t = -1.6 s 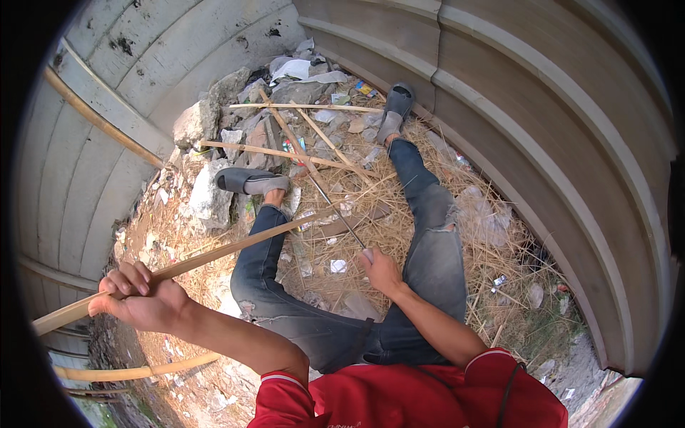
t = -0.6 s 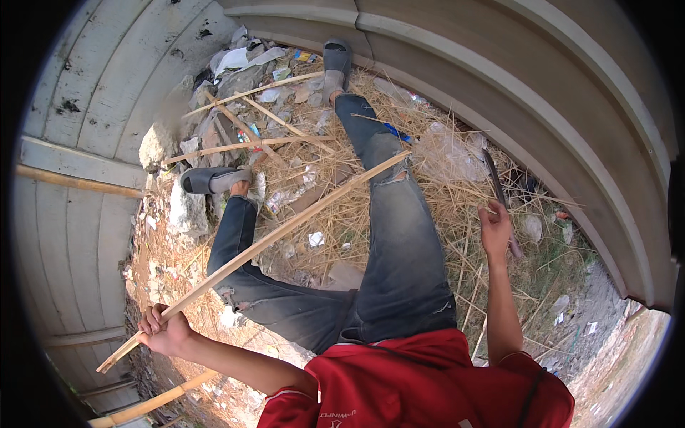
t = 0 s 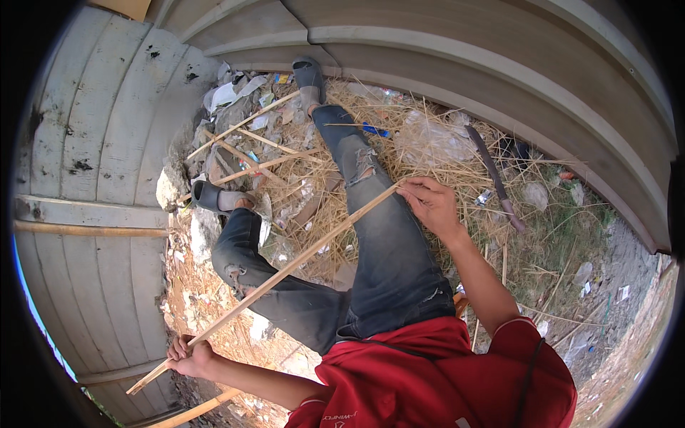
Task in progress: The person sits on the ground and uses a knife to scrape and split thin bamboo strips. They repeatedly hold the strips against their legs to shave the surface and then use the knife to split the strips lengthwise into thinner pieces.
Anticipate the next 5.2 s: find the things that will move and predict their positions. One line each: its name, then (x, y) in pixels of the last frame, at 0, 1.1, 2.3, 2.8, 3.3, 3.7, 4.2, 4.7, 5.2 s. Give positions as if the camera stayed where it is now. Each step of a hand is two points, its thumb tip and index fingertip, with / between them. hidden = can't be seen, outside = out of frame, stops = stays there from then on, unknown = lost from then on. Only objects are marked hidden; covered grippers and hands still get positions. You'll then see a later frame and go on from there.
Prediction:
long bamboo strip: (273, 280) (332, 239) (298, 262) stops
blue utility knife: (376, 129) (376, 129) hidden hidden hidden (375, 113) (347, 126) (342, 149) (331, 172)
left hand: (164, 366)/(174, 357) (284, 283)/(295, 271) (197, 122)/(218, 106) (218, 105)/(227, 101) (217, 106)/(226, 102) (239, 163)/(256, 139) (333, 347)/(358, 322) (150, 324)/(167, 405) (152, 313)/(158, 418)
right hand: (406, 192)/(404, 184) (455, 175)/(459, 174) (406, 121)/(410, 119) (404, 124)/(407, 121) (408, 123)/(412, 122) (394, 112)/(396, 106) (372, 120)/(375, 111) (372, 145)/(375, 135) (362, 166)/(363, 156)

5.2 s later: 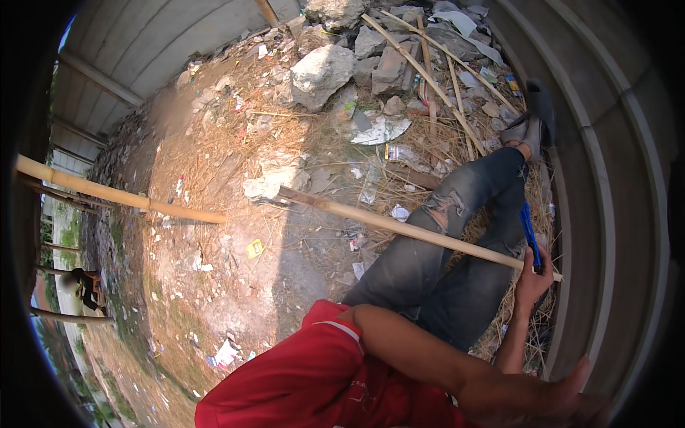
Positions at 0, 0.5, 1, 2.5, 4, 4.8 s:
long bamboo strip: (417, 233) (417, 233) (417, 233) (537, 200) (514, 188) (483, 208)
blue utility knife: (531, 236) (525, 231) (504, 205) (519, 226) (466, 243) (524, 221)
right hand: (531, 250)/(535, 244) (526, 247)/(531, 241) (509, 220)/(517, 209) (498, 218)/(501, 211) (461, 243)/(471, 250) (521, 218)/(520, 233)

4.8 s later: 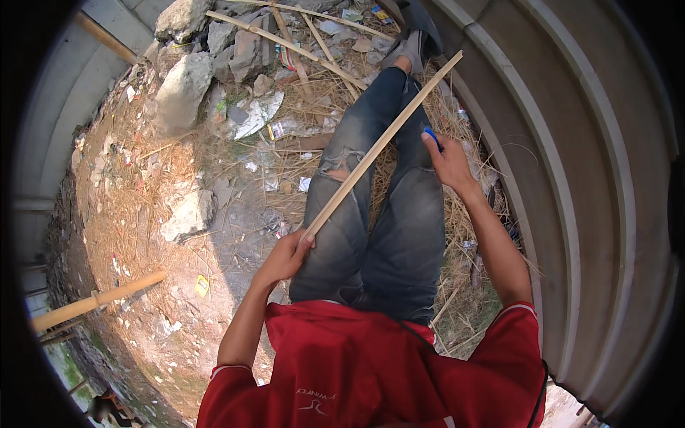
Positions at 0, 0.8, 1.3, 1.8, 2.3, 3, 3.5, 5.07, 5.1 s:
long bamboo strip: (380, 144) (361, 164) (357, 184) (356, 167) (342, 187) (352, 171) (329, 161) (351, 161) (350, 171)
blue utility knife: (432, 138) (345, 200) (444, 113) (465, 116) (367, 185) (334, 218) (414, 137) (353, 173) (371, 149)
left hand: (311, 238)/(309, 249) (297, 253)/(295, 263) (272, 290)/(268, 300) (282, 271)/(276, 272) (312, 232)/(304, 226) (319, 220)/(311, 216) (286, 268)/(281, 273) (323, 224)/(324, 239) (322, 233)/(322, 248)
right hand: (426, 137)/(433, 152) (339, 201)/(354, 204) (442, 112)/(450, 128) (463, 113)/(460, 133) (362, 191)/(372, 196) (330, 220)/(345, 222) (408, 138)/(414, 154) (347, 177)/(364, 178) (368, 155)/(382, 163)

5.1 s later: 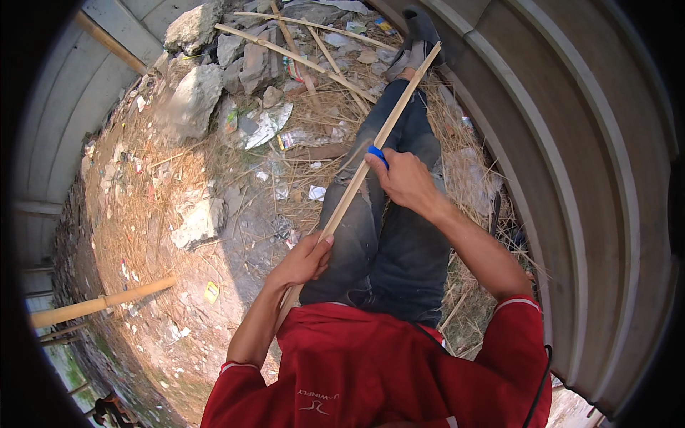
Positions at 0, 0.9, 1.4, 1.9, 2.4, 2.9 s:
long bamboo strip: (359, 177) (369, 200) (359, 186) (364, 180) (368, 186) (367, 192)
blue utility knife: (378, 156) (446, 130) (439, 115) (446, 115) (464, 117) (471, 116)
left hand: (332, 237)/(332, 251) (322, 260)/(319, 269) (314, 249)/(311, 262) (311, 251)/(308, 263) (317, 253)/(314, 264) (310, 252)/(302, 256)
right hand: (375, 162)/(389, 169) (439, 124)/(447, 136) (432, 111)/(437, 125) (427, 114)/(442, 111) (444, 112)/(459, 99) (454, 111)/(453, 113)

